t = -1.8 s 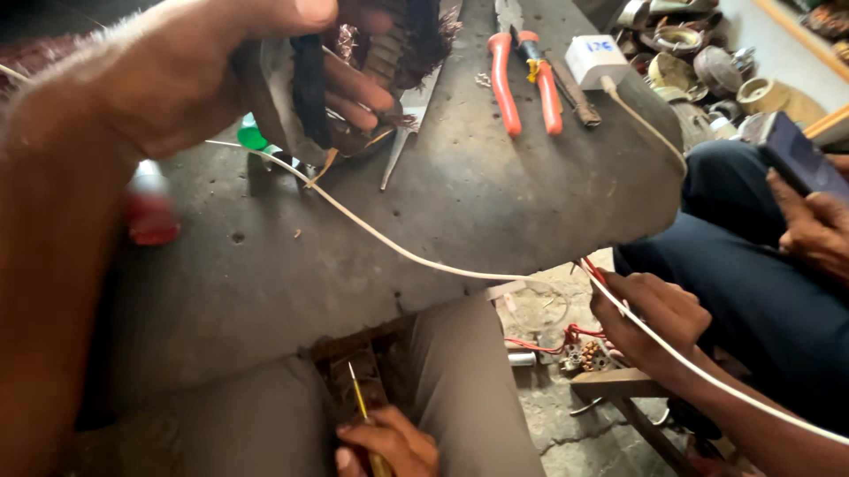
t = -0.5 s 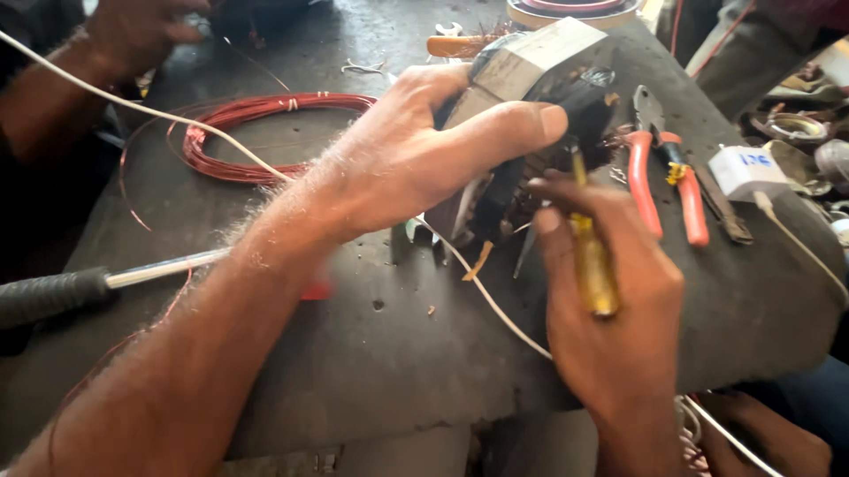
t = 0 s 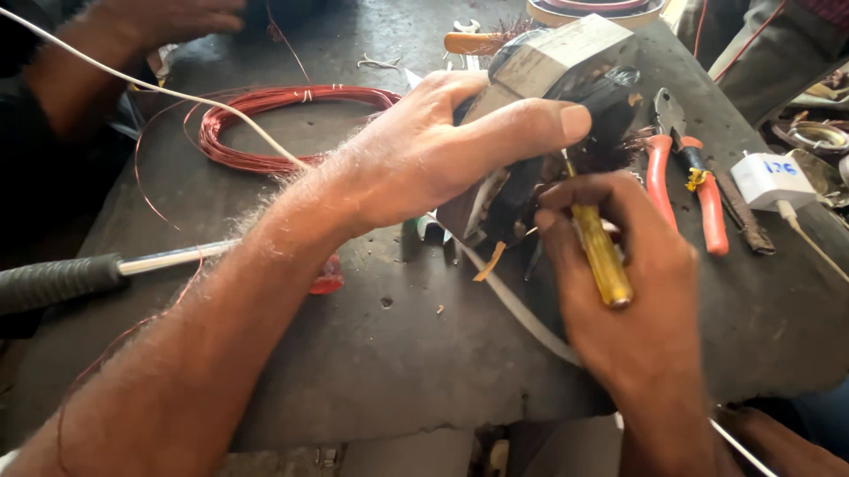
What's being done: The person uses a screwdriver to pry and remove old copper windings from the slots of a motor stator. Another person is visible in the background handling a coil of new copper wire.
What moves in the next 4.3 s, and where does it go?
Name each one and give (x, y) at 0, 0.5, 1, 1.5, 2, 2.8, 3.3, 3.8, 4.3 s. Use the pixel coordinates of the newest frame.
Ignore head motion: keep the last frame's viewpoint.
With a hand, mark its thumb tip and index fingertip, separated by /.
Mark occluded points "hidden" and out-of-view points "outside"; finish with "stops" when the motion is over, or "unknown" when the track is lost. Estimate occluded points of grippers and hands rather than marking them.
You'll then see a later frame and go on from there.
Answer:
yellow-handled screwdriver: (594, 236) (565, 230) (618, 231) (655, 247) (668, 242) (650, 254) (633, 253) (622, 250) (612, 254)
left hand: (559, 130)/(532, 159) (564, 132)/(556, 134) (568, 132)/(571, 119) (562, 133)/(542, 106) (569, 135)/(569, 129) (556, 141)/(548, 142) (561, 132)/(529, 157) (556, 131)/(547, 158) (555, 132)/(564, 142)
right hand: (542, 224)/(554, 199) (549, 201)/(551, 156) (578, 180)/(592, 175) (611, 200)/(636, 182) (612, 187)/(610, 204) (593, 221)/(627, 199) (576, 225)/(595, 206) (569, 216)/(586, 205) (555, 220)/(573, 204)

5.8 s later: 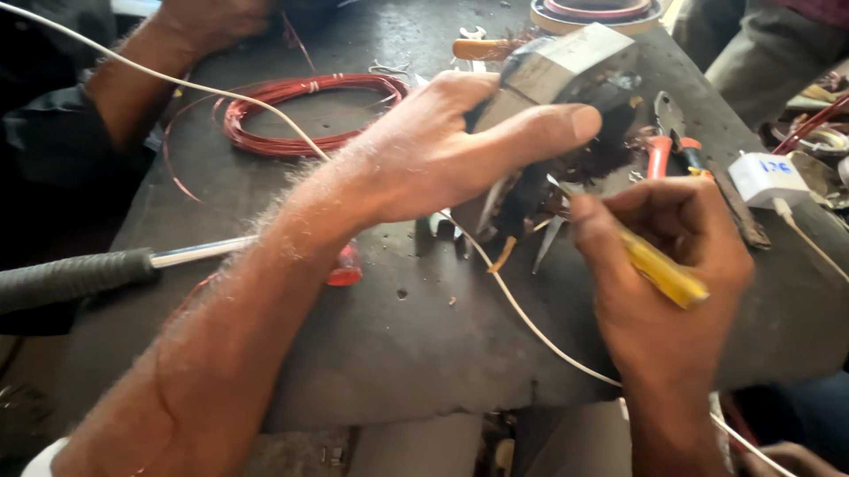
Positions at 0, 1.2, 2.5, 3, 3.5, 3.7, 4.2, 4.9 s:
yellow-handled screwdriver: (637, 249) (592, 236) (621, 241) (606, 243) (605, 240) (604, 239) (603, 240) (609, 230)
right hand: (587, 205)/(614, 203) (557, 210)/(569, 201) (588, 207)/(597, 205) (575, 213)/(584, 211) (573, 210)/(583, 208) (571, 211)/(582, 207) (569, 209)/(576, 202) (566, 202)/(559, 179)

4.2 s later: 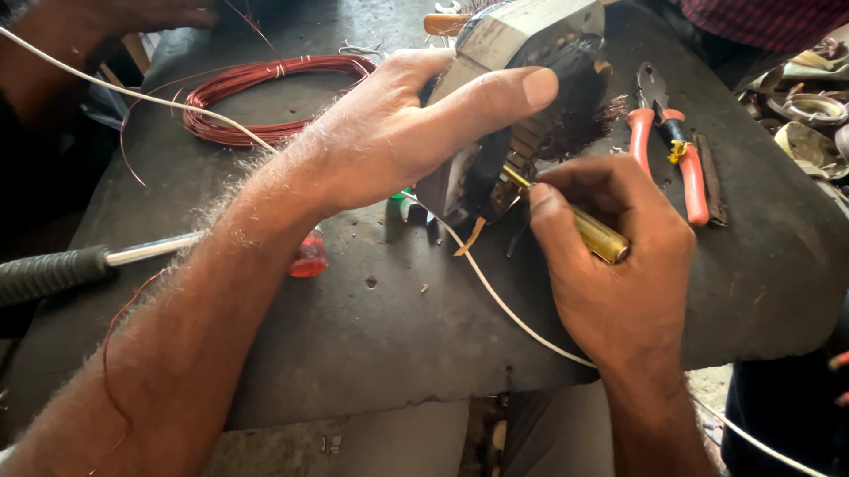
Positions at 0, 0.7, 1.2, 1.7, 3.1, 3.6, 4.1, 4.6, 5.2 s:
yellow-handled screwdriver: (578, 221) (585, 210) (666, 222) (632, 233) (627, 221) (615, 218) (628, 221) (618, 220) (615, 222)
left hand: (531, 90)/(522, 114) (532, 99)/(514, 121) (527, 104)/(516, 117) (524, 102)/(514, 128) (531, 109)/(514, 155) (532, 110)/(506, 176) (523, 98)/(488, 173) (528, 101)/(506, 167) (520, 95)/(490, 172)
right hand: (543, 190)/(550, 182) (538, 182)/(533, 158) (602, 170)/(634, 166) (573, 194)/(592, 195) (567, 166)/(585, 174) (553, 170)/(570, 180) (574, 167)/(582, 181) (563, 170)/(571, 184) (558, 173)/(569, 185)

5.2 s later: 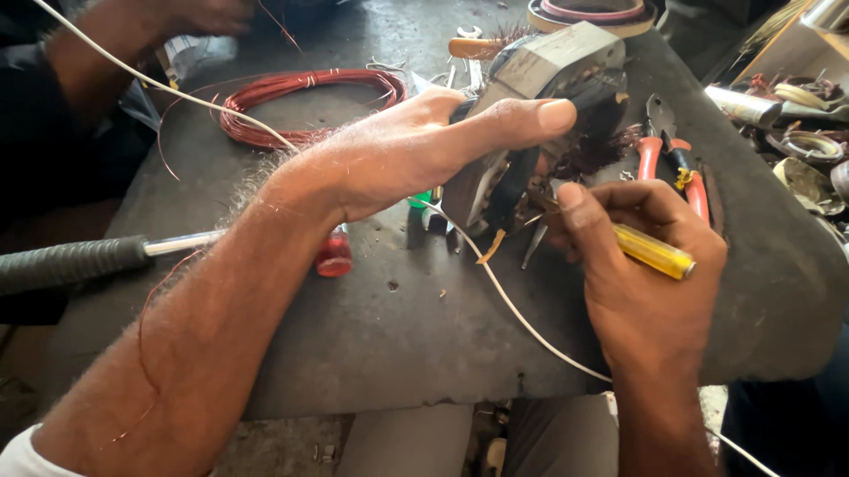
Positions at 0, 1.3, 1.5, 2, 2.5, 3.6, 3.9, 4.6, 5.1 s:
yellow-handled screwdriver: (624, 238) (618, 231) (650, 235) (635, 238) (667, 233) (648, 239) (634, 238) (635, 231) (648, 229)
left hand: (548, 121)/(510, 188) (530, 78)/(523, 151) (493, 56)/(481, 141) (473, 143)/(449, 115) (477, 53)/(461, 81) (545, 94)/(532, 149) (554, 80)/(562, 125) (555, 101)/(566, 123) (542, 104)/(513, 168)
right hand: (573, 192)/(581, 203) (573, 191)/(580, 183) (608, 192)/(613, 191) (592, 196)/(598, 195) (601, 196)/(616, 192) (587, 212)/(596, 202) (577, 213)/(585, 198) (573, 207)/(584, 189) (598, 201)/(604, 189)

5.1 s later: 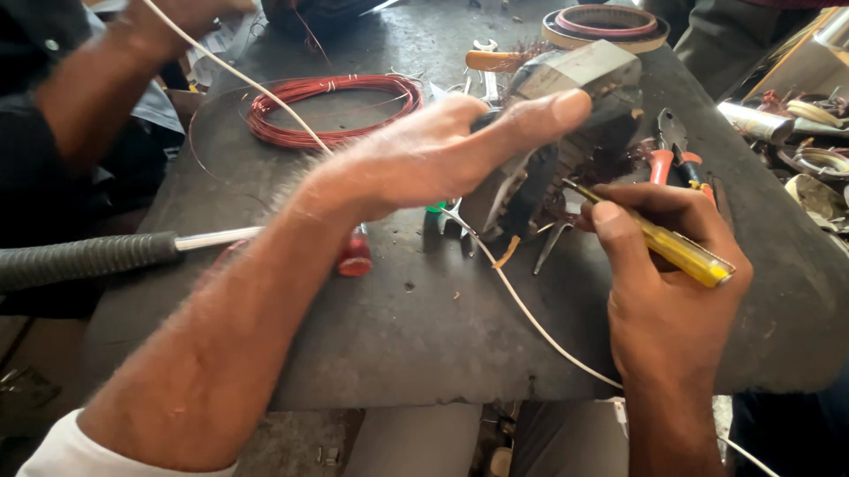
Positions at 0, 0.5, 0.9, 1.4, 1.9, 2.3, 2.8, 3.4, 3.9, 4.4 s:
yellow-handled screwdriver: (655, 237) (647, 233) (683, 244) (660, 230) (664, 230) (677, 237) (652, 230) (637, 228) stops
left hand: (554, 114)/(523, 175) (488, 111)/(468, 142) (514, 44)/(503, 109) (570, 156)/(564, 145) (567, 157)/(557, 151) (571, 157)/(558, 150) (564, 157)/(557, 143) (564, 153)/(551, 156) (570, 150)/(549, 176) (568, 152)/(542, 176)
right hand: (607, 209)/(613, 197) (598, 210)/(607, 195) (636, 199)/(645, 183) (608, 206)/(626, 199) (615, 203)/(625, 200) (630, 206)/(640, 205) (604, 206)/(617, 200) (590, 207)/(599, 198) (580, 208)/(588, 195) (590, 209)/(596, 198)

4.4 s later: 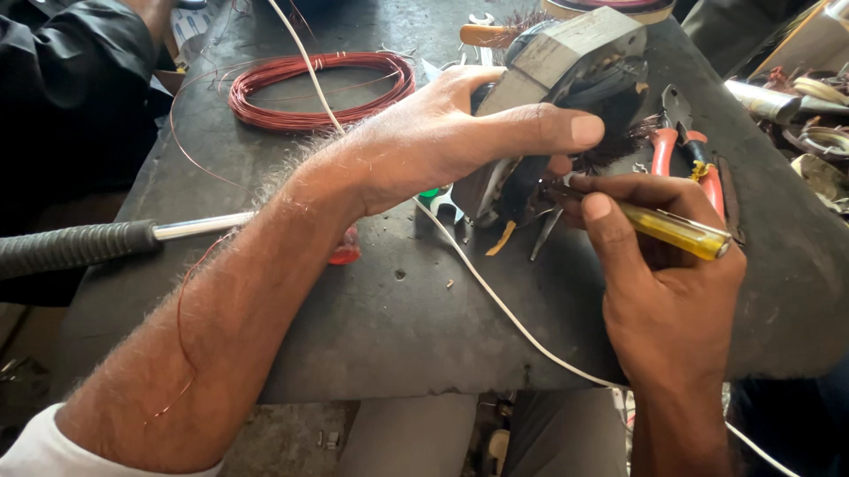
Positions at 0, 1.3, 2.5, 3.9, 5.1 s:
yellow-handled screwdriver: (650, 223) (640, 238) (630, 236) (662, 233) (673, 241)
left hand: (578, 137)/(547, 163) (592, 140)/(568, 159) (514, 3)/(526, 99) (487, 136)/(522, 97) (553, 18)/(585, 80)
right hand: (598, 200)/(605, 188) (584, 216)/(581, 194) (588, 221)/(588, 197) (633, 207)/(628, 184) (634, 207)/(628, 192)

